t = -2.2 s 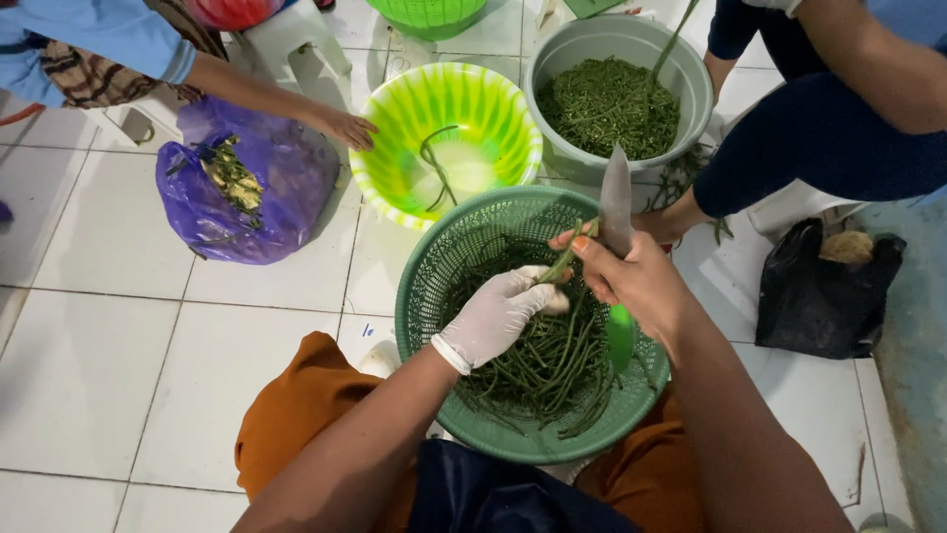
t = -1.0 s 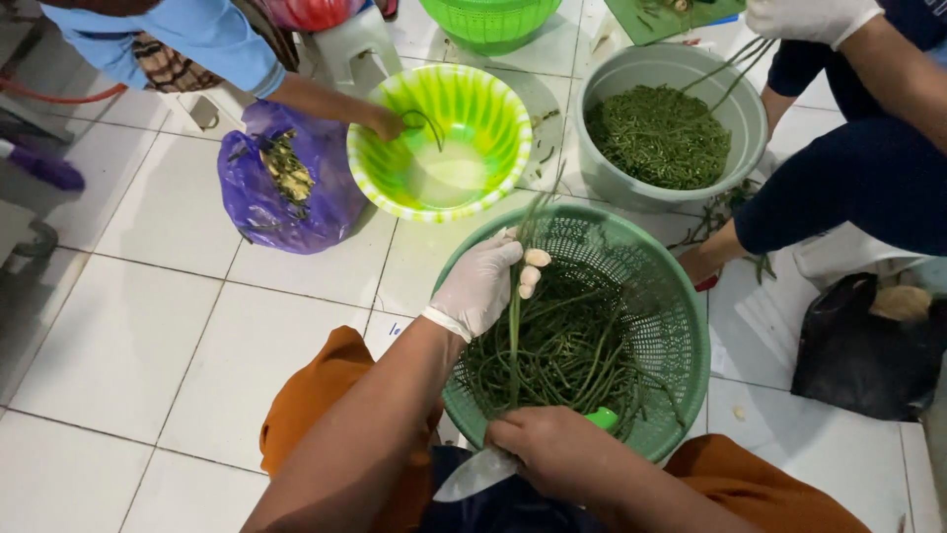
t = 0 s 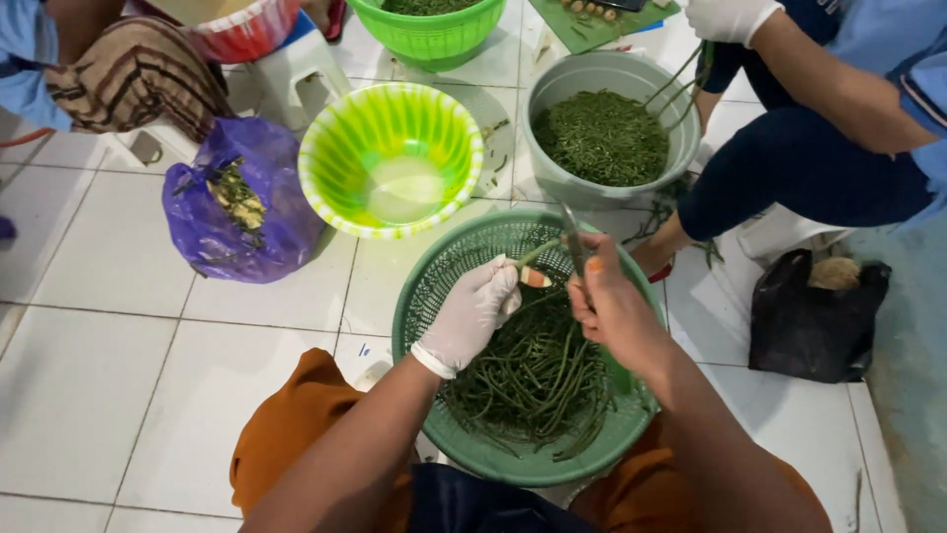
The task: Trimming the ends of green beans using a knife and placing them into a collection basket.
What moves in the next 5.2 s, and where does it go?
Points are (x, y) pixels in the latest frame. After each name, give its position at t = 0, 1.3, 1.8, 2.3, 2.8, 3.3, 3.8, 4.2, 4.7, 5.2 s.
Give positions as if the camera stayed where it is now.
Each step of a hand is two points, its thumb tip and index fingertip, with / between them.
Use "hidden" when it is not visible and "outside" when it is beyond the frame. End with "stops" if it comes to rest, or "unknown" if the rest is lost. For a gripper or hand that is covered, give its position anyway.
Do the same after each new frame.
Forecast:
knife with green handle: (589, 289) (591, 287) (575, 301) (581, 296) (608, 318) (640, 325) (663, 324) (675, 328) (701, 344) (677, 320)
small bunch of long green beans: (511, 277) (480, 292) (459, 283) (451, 281) (447, 272) (397, 140) (415, 189) stops
left hand: (513, 264)/(528, 275) (493, 258)/(522, 274) (464, 247)/(496, 258) (451, 241)/(479, 251) (460, 248)/(486, 260) (391, 100)/(414, 110) (454, 234)/(444, 209) (557, 379)/(556, 374) (567, 381)/(555, 363) (569, 370)/(578, 361)
right hand: (603, 247)/(562, 245) (604, 216)/(541, 251) (579, 229)/(530, 282) (590, 227)/(546, 276) (586, 253)/(572, 318) (616, 276)/(592, 297) (646, 290)/(644, 310) (656, 318)/(668, 335) (687, 340)/(691, 352) (669, 318)/(668, 328)

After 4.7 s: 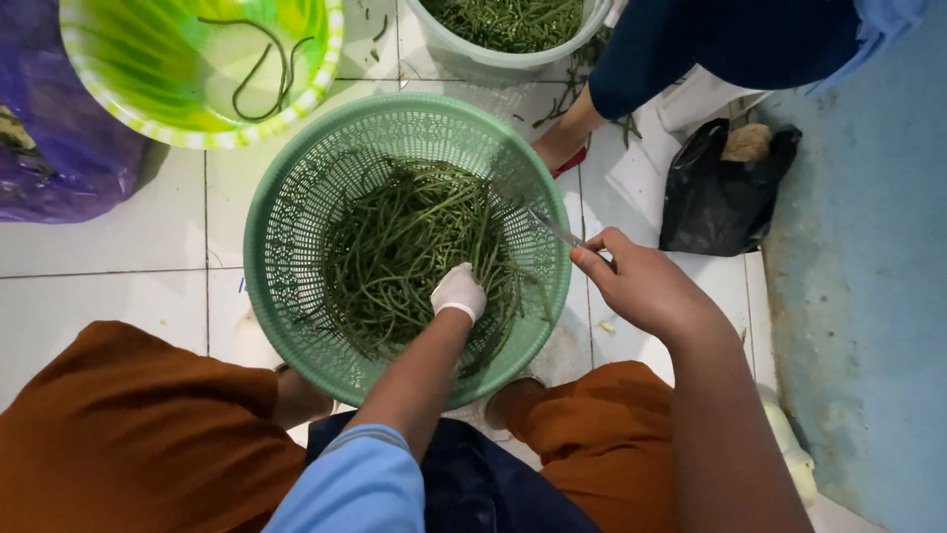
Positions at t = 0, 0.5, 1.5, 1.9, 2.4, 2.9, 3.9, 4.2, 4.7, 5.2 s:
knife with green handle: (595, 252) (567, 227) (411, 219) (470, 223) (455, 245) (484, 177) (411, 249) (413, 257) (491, 242) (495, 258)
short green bean: (476, 244) (470, 240) (412, 238) (320, 249) (298, 217) (304, 223) (302, 235) (318, 251) (337, 239) (217, 87)
left hand: (479, 287)/(467, 269) (466, 285)/(477, 273) (368, 340)/(377, 322) (320, 288)/(319, 274) (274, 234)/(268, 211) (283, 238)/(281, 219) (287, 251)/(286, 235) (316, 261)/(314, 244) (331, 244)/(337, 246) (202, 140)/(199, 98)
right hand: (577, 251)/(587, 259) (554, 228)/(559, 236) (397, 205)/(396, 176) (416, 218)/(448, 189) (414, 213)/(407, 195) (490, 124)/(426, 143) (387, 207)/(379, 225) (388, 221)/(393, 256) (487, 273)/(491, 262) (481, 271)/(489, 269)

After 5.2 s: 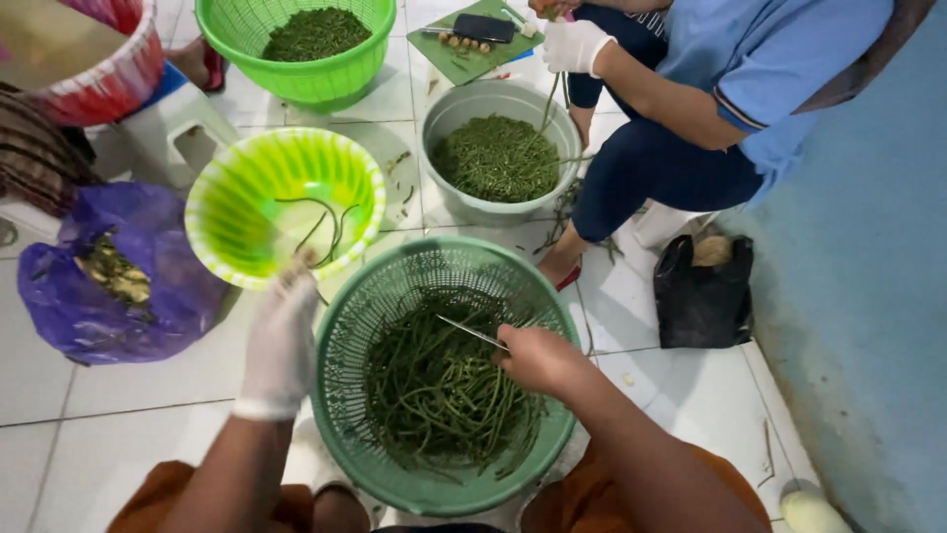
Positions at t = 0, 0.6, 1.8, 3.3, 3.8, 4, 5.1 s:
knife with green handle: (511, 349) (509, 373) (519, 377) (522, 388) (820, 528) outside hidden
short green bean: (306, 244) (298, 325) (330, 335) (331, 212) stops
left hand: (311, 275)/(306, 251) (406, 464)/(414, 433) (318, 331)/(333, 321) (502, 298)/(523, 282) (510, 520)/(509, 517) (594, 463)/(601, 456) (512, 528)/(533, 509)
right hand: (500, 360)/(506, 360) (497, 381)/(490, 380) (492, 378)/(499, 382) (512, 403)/(510, 393) (789, 490)/(763, 485) (762, 531)/(754, 516) unknown

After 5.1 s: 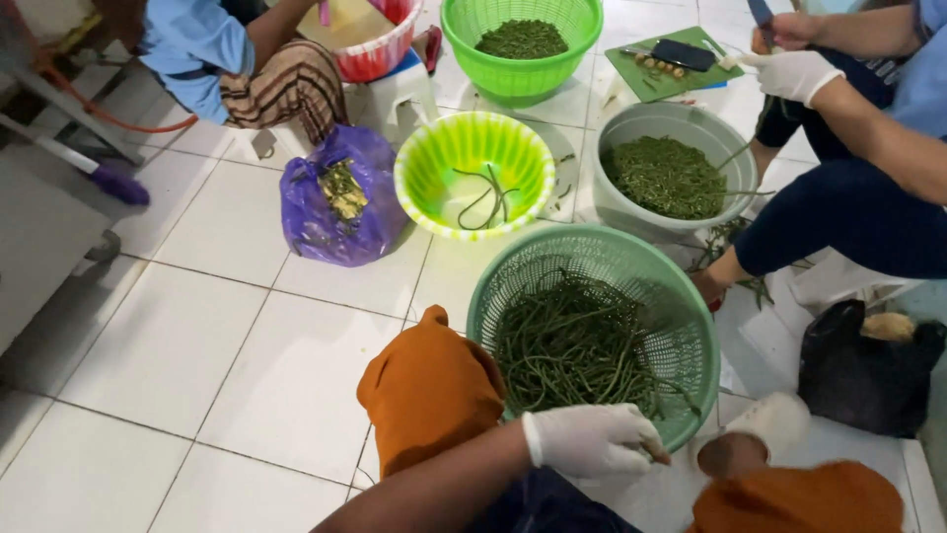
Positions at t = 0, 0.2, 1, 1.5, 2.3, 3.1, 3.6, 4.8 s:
knife with green handle: hidden hidden (662, 364) (675, 380) (718, 356) (788, 396) (776, 393) (755, 380)
long green bean: hidden hidden hidden hidden hidden hidden (557, 333) (597, 369)
left hand: (652, 466)/(667, 464) (589, 424)/(611, 416) (545, 428)/(540, 410) (547, 427)/(543, 411) (583, 453)/(575, 445) (608, 417)/(612, 392) (563, 367)/(553, 347) (610, 384)/(596, 365)

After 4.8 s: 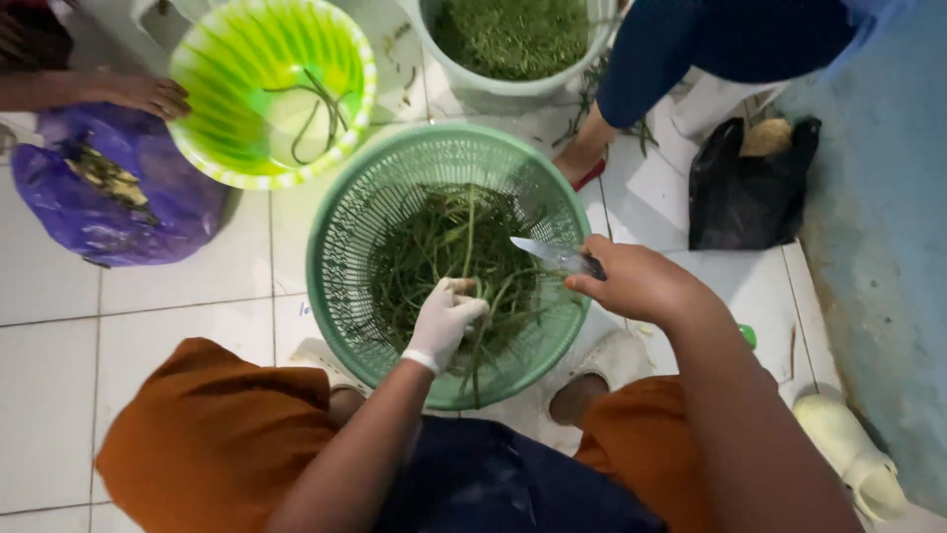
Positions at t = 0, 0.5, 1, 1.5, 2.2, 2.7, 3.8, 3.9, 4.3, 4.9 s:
knife with green handle: (607, 272) (468, 269) (462, 261) (457, 288) (439, 354) (450, 276) (478, 265) (468, 253) (475, 267) (471, 277)
long green bean: (473, 289) (438, 314) (434, 294) (451, 293) (407, 273) (433, 267) (448, 272) (463, 269) (492, 290) (469, 283)
left hand: (487, 302)/(474, 283) (434, 310)/(426, 280) (409, 306)/(405, 286) (409, 307)/(440, 294) (363, 268)/(384, 249) (419, 294)/(421, 284) (446, 310)/(441, 304) (455, 321)/(453, 312) (460, 333)/(471, 327) (439, 307)/(452, 296)
right hand: (567, 280)/(582, 260) (442, 292)/(452, 269) (442, 280)/(447, 274) (434, 300)/(439, 289) (424, 361)/(402, 346) (437, 256)/(419, 242) (449, 226)/(438, 234) (450, 219)/(429, 228) (450, 229)/(447, 264) (418, 299)/(446, 258)

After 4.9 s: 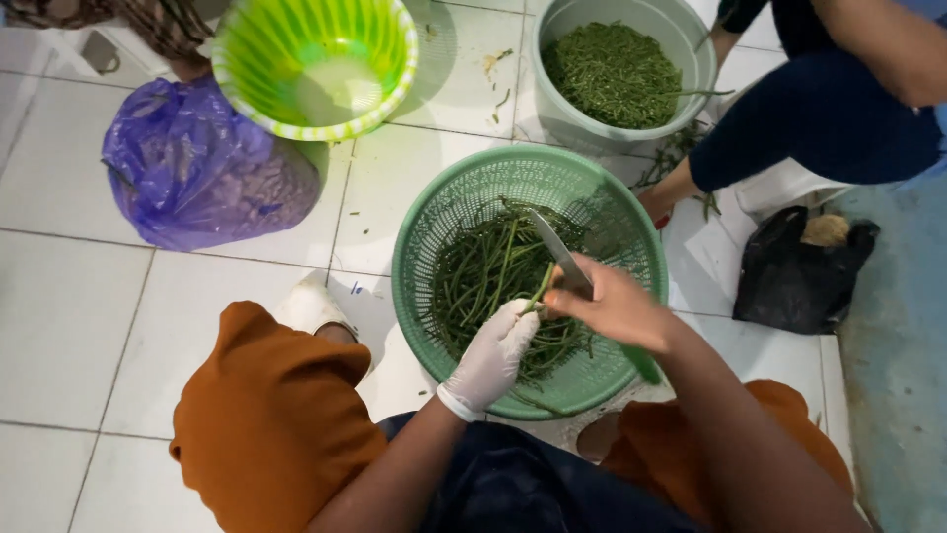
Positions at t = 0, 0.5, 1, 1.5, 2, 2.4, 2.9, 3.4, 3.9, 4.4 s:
knife with green handle: (589, 293) (621, 289) (655, 287) (666, 286) (682, 310) (639, 283) (623, 245) (545, 372) (540, 414) (573, 275)
long green bean: (533, 301) (485, 290) (365, 92) (319, 78) stops
long green bean: hidden hidden hidden hidden (508, 252) (575, 263) (561, 255) (485, 295) (457, 282) (490, 245)
left hand: (540, 315)/(552, 307) (497, 292)/(505, 285) (331, 37)/(346, 31) (426, 166)/(407, 144) (519, 300)/(517, 289) (573, 271)/(570, 262) (515, 269)/(549, 302) (495, 263)/(507, 243) (454, 228)/(475, 223) (507, 260)/(515, 249)
right hand: (540, 302)/(560, 271) (577, 281)/(573, 264) (618, 275)/(607, 276) (636, 281)/(631, 279) (667, 320)/(670, 311) (634, 293)/(624, 265) (592, 240)/(602, 246) (520, 377)/(524, 376) (518, 432)/(534, 421) (581, 277)/(545, 263)

